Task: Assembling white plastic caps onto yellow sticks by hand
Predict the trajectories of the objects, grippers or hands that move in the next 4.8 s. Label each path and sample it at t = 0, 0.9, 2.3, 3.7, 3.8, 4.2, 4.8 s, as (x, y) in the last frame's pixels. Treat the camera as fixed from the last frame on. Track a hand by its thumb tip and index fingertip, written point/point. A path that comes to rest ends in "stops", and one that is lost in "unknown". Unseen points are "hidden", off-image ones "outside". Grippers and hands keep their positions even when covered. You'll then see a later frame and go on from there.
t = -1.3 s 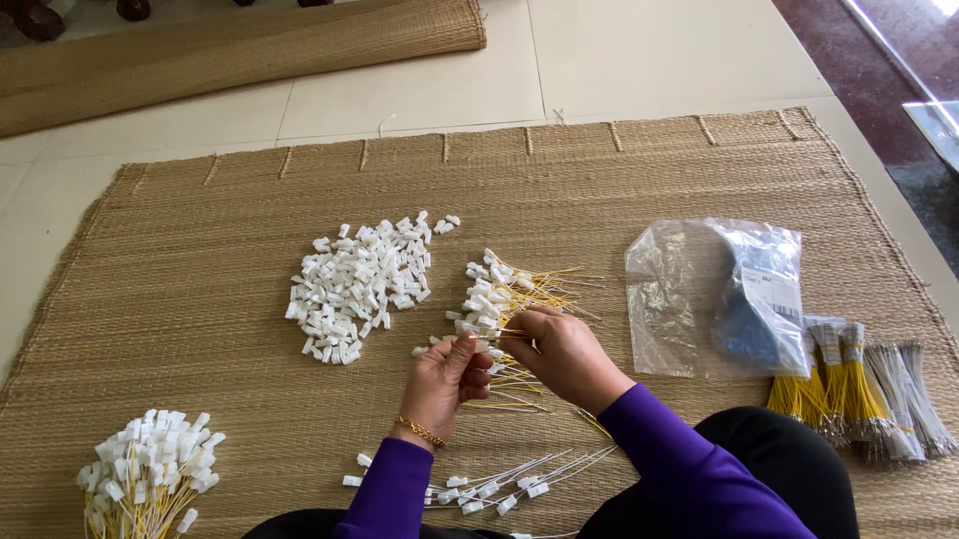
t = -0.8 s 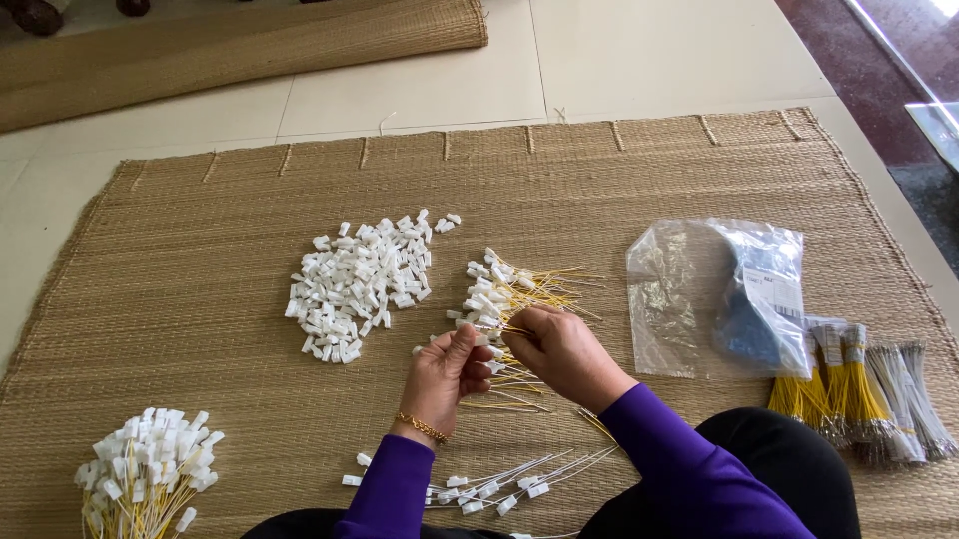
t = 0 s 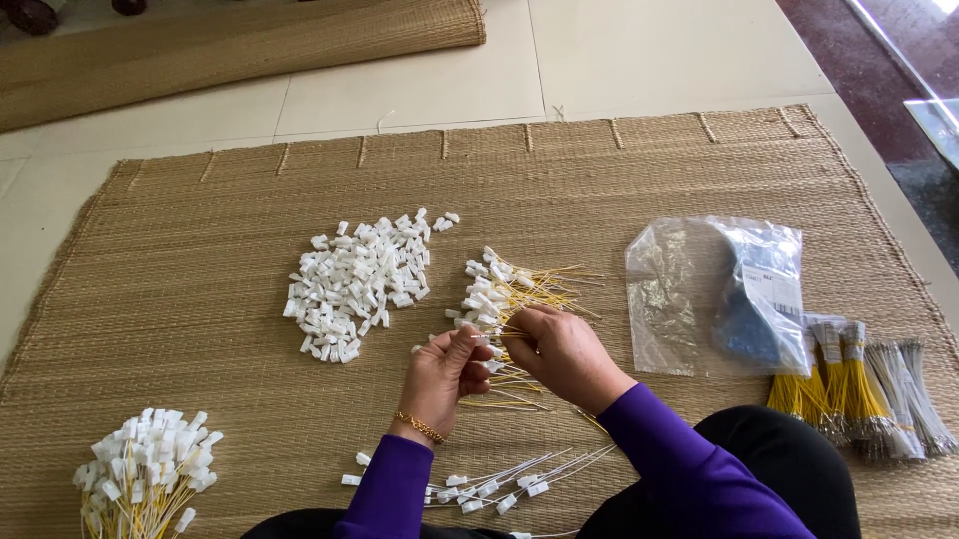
white plastic cap with white wire: (479, 334) (508, 313) hidden hidden hidden hidden hidden
thin yellow stick: (506, 334) (520, 316) hidden hidden hidden hidden hidden
white plastic cap with white wire: hidden (546, 485) (481, 340) stops
left hand: (470, 326)/(480, 345) (552, 507)/(544, 484) (477, 337)/(480, 339) (469, 327)/(474, 325) (470, 326)/(475, 324) (476, 329)/(479, 328) (467, 326)/(479, 320)
right hand: (509, 347)/(514, 337) (513, 323)/(512, 317) (511, 344)/(517, 342) (512, 338)/(519, 332) stops

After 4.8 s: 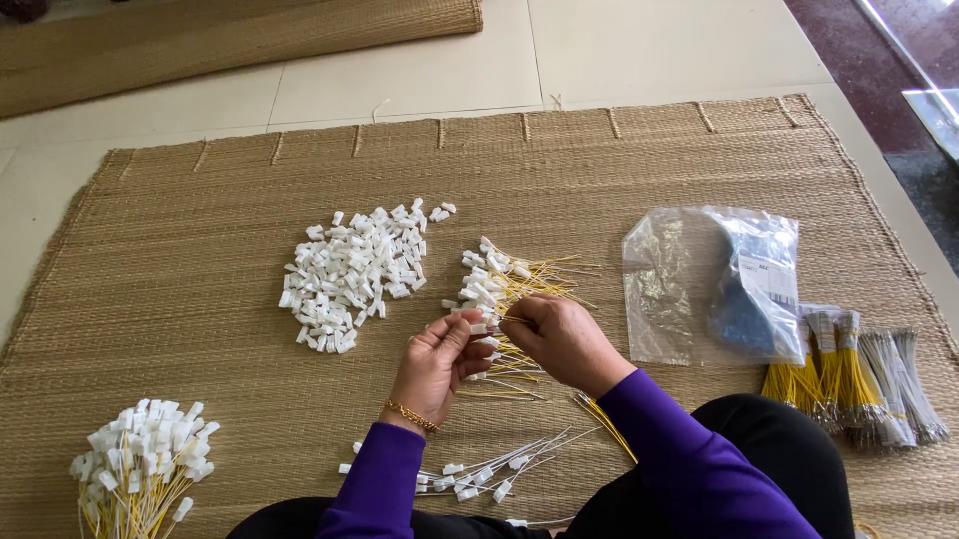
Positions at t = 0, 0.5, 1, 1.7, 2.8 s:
right hand: (508, 334)/(511, 329) (508, 331)/(514, 324) (511, 328)/(513, 322) (507, 332)/(512, 327) (497, 318)/(509, 321)

